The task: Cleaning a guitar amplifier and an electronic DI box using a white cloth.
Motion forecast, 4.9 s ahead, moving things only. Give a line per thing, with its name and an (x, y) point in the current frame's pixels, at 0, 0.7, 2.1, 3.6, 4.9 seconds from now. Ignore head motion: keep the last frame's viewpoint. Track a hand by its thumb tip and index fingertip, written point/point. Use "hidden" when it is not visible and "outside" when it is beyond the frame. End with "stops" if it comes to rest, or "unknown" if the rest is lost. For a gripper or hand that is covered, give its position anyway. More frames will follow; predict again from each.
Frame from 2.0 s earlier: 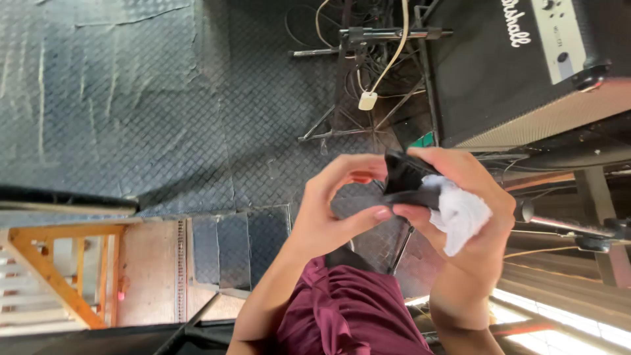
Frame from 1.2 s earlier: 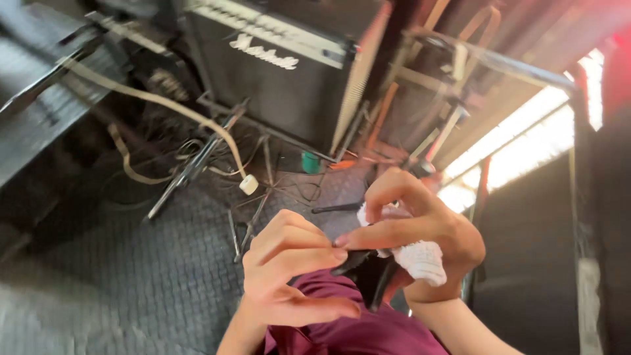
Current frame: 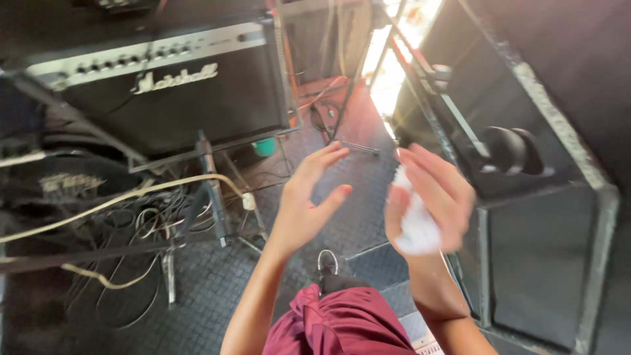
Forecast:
white cloth: (414, 219) (259, 260) (241, 136) outside outside
black DI box with tape label: (123, 4) (123, 4) (123, 4) outside outside
left hand: (348, 192)/(344, 154) (257, 267)/(258, 251) (246, 159)/(243, 148) (97, 1)/(85, 34) outside
right hand: (395, 183)/(415, 169) (261, 268)/(263, 240) (254, 134)/(245, 125) outside outside

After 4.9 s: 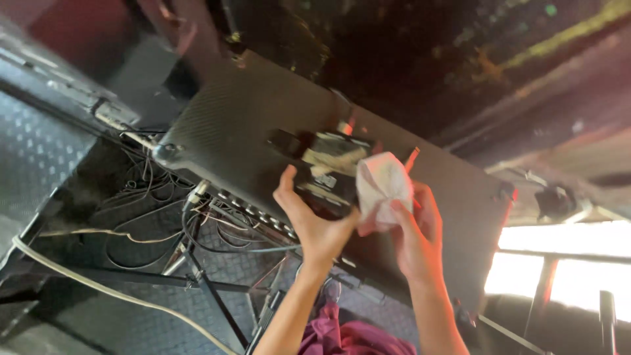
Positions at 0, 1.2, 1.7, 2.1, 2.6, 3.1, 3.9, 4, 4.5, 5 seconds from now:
white cloth: (382, 187) (365, 182) (386, 200) (437, 212) (334, 185) (404, 138) (320, 184) (338, 199) (358, 208) (375, 152)
black DI box with tape label: (330, 173) (313, 172) (330, 166) (337, 176) (334, 170) (343, 173) (345, 159) (344, 162) (347, 166) (346, 172)
left hand: (356, 208)/(295, 165) (298, 210)/(286, 188) (313, 212)/(301, 191) (350, 223)/(289, 173) (357, 220)/(304, 173) (356, 220)/(309, 173) (360, 216)/(310, 169) (363, 220)/(311, 169) (362, 214)/(311, 167) (361, 223)/(340, 178)
right hand: (389, 200)/(391, 190) (382, 184)/(379, 176) (399, 213)/(404, 191) (452, 218)/(450, 197) (353, 204)/(330, 181) (403, 146)/(403, 115) (336, 196)/(316, 172) (352, 208)/(331, 187) (363, 218)/(353, 198) (381, 162)/(369, 142)

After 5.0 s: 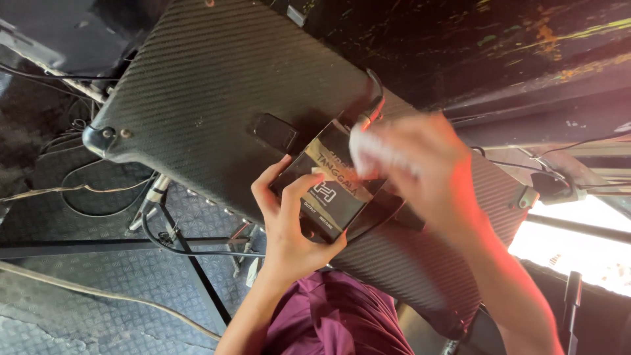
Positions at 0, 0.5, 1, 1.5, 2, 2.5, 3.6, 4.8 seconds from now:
white cloth: (369, 150) (336, 130) (339, 138) (363, 156) (399, 152) (433, 167) (279, 134) (290, 185)
black DI box with tape label: (328, 179) (325, 183) (331, 181) (328, 172) (334, 179) (315, 140) (291, 172) (309, 142)
left hand: (342, 228)/(320, 177) (342, 224)/(319, 176) (362, 224)/(296, 153) (345, 218)/(293, 156) (351, 227)/(296, 158) (291, 183)/(260, 141) (290, 204)/(281, 169) (293, 206)/(277, 166)
right hand: (376, 161)/(363, 137) (348, 137)/(333, 117) (353, 144)/(334, 122) (372, 174)/(353, 162) (407, 155)/(394, 139) (443, 168)/(438, 151) (288, 127)/(275, 120) (308, 213)/(281, 183)

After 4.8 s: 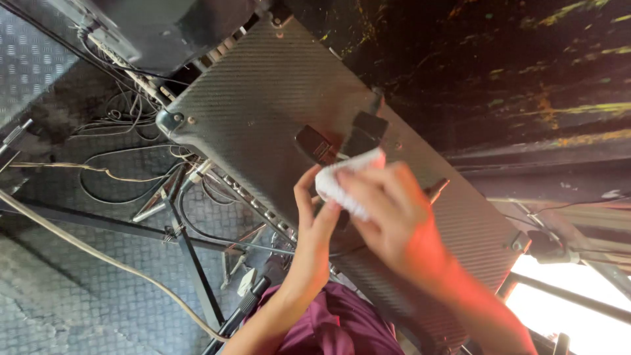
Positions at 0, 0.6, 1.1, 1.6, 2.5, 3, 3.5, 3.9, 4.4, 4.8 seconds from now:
white cloth: (342, 181) (329, 153) (308, 175) (312, 197) (317, 211) (337, 224) (340, 225) (366, 215) (407, 191) (428, 165)
black DI box with tape label: (357, 153) (312, 167) (312, 158) (314, 163) (314, 173) (323, 172) (324, 168) (334, 162) (373, 160) (390, 167)
left hand: (334, 204)/(322, 170) (287, 177)/(321, 169) (271, 177)/(315, 172) (265, 175)/(316, 169) (271, 189)/(317, 180) (293, 189)/(330, 180) (297, 187)/(326, 181) (306, 162)/(342, 167) (382, 201)/(326, 164) (407, 228)/(335, 168)
right hand: (351, 211)/(338, 177) (334, 162)/(332, 147) (317, 186)/(320, 183) (318, 209)/(318, 198) (329, 225)/(326, 214) (349, 242)/(342, 228) (351, 246)/(333, 227) (371, 235)/(384, 221) (395, 196)/(399, 182) (403, 177)/(413, 148)

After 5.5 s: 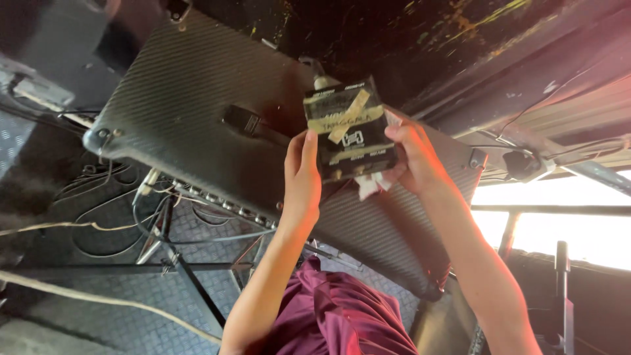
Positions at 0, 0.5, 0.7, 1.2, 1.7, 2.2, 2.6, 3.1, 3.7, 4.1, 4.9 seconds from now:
white cloth: (375, 180) (349, 192) (355, 182) (296, 89) (305, 102) (300, 120) (308, 119) (390, 117) (344, 128) (393, 155) (354, 261)
black DI box with tape label: (350, 128) (310, 118) (294, 122) (313, 136) (317, 136) (317, 125) (322, 136) (288, 134) (290, 138) (283, 136) (283, 123)
black cable with metal jack plug: (335, 192) (335, 192) (335, 192) (335, 192) (335, 192) (335, 192) (335, 192) (335, 192) (335, 192) (375, 143) (321, 225)
left hand: (315, 123)/(319, 125) (320, 145)/(287, 104) (298, 153)/(269, 104) (344, 163)/(299, 110) (341, 158)/(304, 118) (346, 160)/(312, 126) (345, 163)/(309, 123) (281, 148)/(279, 136) (276, 140)/(269, 139) (282, 132)/(234, 131) (339, 263)/(314, 207)
right hand: (385, 130)/(373, 119) (344, 162)/(348, 174) (355, 175)/(354, 165) (305, 102)/(292, 76) (323, 120)/(304, 88) (321, 140)/(295, 109) (322, 138)/(300, 110) (397, 114)/(396, 101) (352, 149)/(352, 127) (398, 171)/(378, 140) (357, 253)/(344, 240)

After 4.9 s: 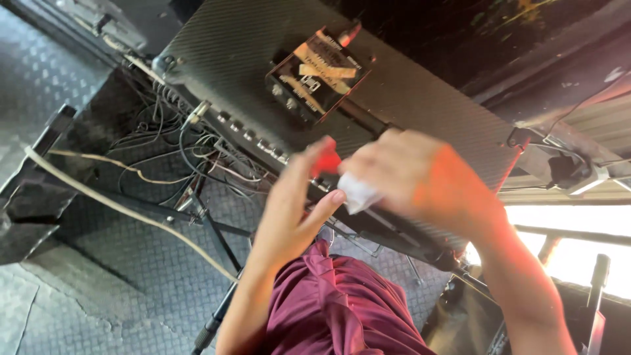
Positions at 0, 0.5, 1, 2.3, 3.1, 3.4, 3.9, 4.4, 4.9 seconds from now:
white cloth: (358, 192) (283, 176) (258, 154) (250, 150) (253, 177) (235, 216) (233, 235) (249, 250) (277, 226)
black cable with metal jack plug: (333, 170) (236, 204) (222, 217) (209, 215) (205, 212) (196, 208) (187, 212) (172, 188) (252, 183)
left hand: (343, 196)/(330, 141) (242, 222)/(264, 217) (235, 224)/(258, 242) (240, 219)/(242, 218) (217, 227)/(251, 231) (228, 220)/(246, 226) (211, 220)/(232, 205) (192, 200)/(210, 195) (272, 183)/(270, 177)
right hand: (361, 189)/(352, 168) (310, 183)/(287, 142) (265, 165)/(267, 159) (244, 156)/(240, 155) (251, 184)/(237, 179) (235, 229)/(222, 213) (229, 242)/(225, 225) (265, 257)/(252, 241) (282, 238)/(273, 226)

